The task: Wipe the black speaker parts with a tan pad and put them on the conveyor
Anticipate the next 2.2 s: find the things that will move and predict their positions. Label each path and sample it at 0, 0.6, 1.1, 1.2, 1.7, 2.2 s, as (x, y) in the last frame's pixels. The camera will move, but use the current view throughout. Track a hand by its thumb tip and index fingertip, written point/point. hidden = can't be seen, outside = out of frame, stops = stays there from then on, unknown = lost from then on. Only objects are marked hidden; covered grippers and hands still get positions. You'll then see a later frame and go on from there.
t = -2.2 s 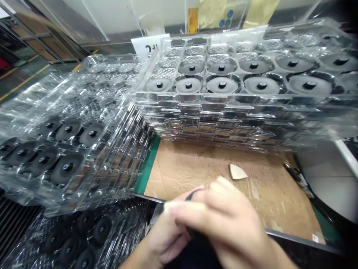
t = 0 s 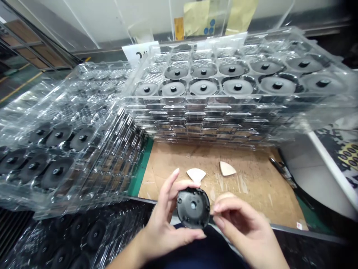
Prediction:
black speaker part: (193, 207) (191, 205) (188, 202) (187, 201) (187, 197) (308, 258)
left hand: (202, 240)/(176, 173) (199, 222)/(186, 188) (194, 218)/(180, 189) (194, 218)/(181, 190) (195, 221)/(163, 173) outside/(275, 239)
right hand: (214, 219)/(212, 216) (206, 209)/(210, 211) (201, 205)/(208, 207) (201, 204)/(207, 206) (214, 205)/(209, 194) (315, 257)/(297, 256)

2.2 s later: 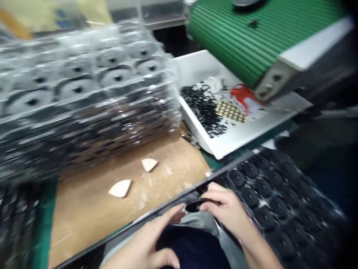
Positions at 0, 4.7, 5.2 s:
right hand: (198, 203)/(199, 206) outside unknown

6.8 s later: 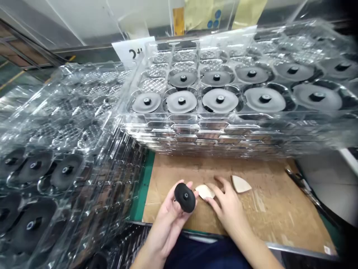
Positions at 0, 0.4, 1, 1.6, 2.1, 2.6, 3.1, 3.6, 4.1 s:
black speaker part: (185, 197) (193, 191) (198, 225) (217, 248) outside outside (199, 245) (189, 253) hidden
tan wedge-shaped pad: (205, 192) (219, 184) (223, 262) outside outside (201, 260) (221, 221) (192, 246) hidden
left hand: (178, 201)/(183, 183) (194, 197)/(192, 178) (197, 251)/(192, 187) outside/(211, 220) outside/(225, 232) outside/(212, 217) (182, 251)/(195, 209) (194, 263)/(193, 215) unknown
right hand: (209, 197)/(207, 185) (217, 191)/(210, 177) (230, 260)/(220, 244) outside outside (235, 261)/(210, 246) (224, 224)/(215, 211) outside/(184, 245) outside

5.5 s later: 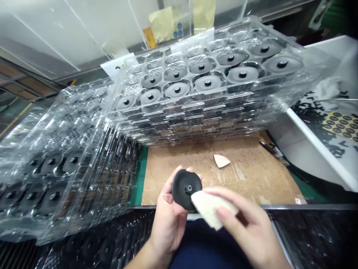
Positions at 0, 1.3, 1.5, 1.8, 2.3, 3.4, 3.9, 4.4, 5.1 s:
black speaker part: (187, 189) (153, 221) (148, 213) (143, 202) (146, 195) (186, 197) (184, 194) (182, 192) (155, 192)
tan wedge-shaped pad: (211, 207) (157, 190) (155, 194) (151, 201) (144, 212) hidden hidden (185, 174) (155, 209)
left hand: (182, 204)/(179, 170) (138, 226)/(168, 194) unknown
right hand: (217, 206)/(208, 189) (146, 210)/(131, 204) (140, 211)/(127, 204) (183, 189)/(178, 185) (143, 216)/(128, 204) (215, 190)/(207, 183) (202, 204)/(186, 204) (194, 179)/(182, 176) (157, 211)/(141, 195)

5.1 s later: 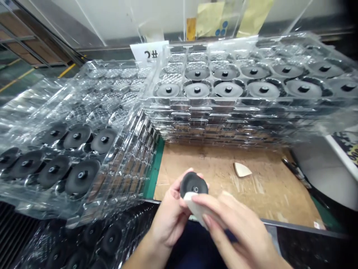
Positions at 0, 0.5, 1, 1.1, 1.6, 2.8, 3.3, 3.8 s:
black speaker part: (195, 190) (212, 202) (229, 207) (234, 208) (240, 202) (119, 249) outside outside
tan wedge-shaped pad: (197, 208) (231, 205) (236, 172) (237, 165) (211, 179) (214, 180) stops
left hand: (201, 197)/(198, 173) (220, 218)/(211, 180) unknown
right hand: (207, 211)/(194, 190) (242, 219)/(227, 198) (252, 201)/(233, 194) (244, 171)/(235, 162) (219, 186)/(214, 177) unknown

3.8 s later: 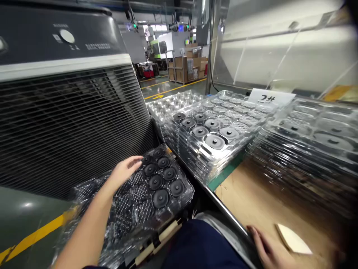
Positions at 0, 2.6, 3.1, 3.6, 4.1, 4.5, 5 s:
black speaker part: hidden hidden outside outside (298, 201) (323, 204) (348, 206)
tan wedge-shaped pad: (293, 239) (293, 239) (293, 239) (293, 239) (298, 235) (333, 214) (327, 200)

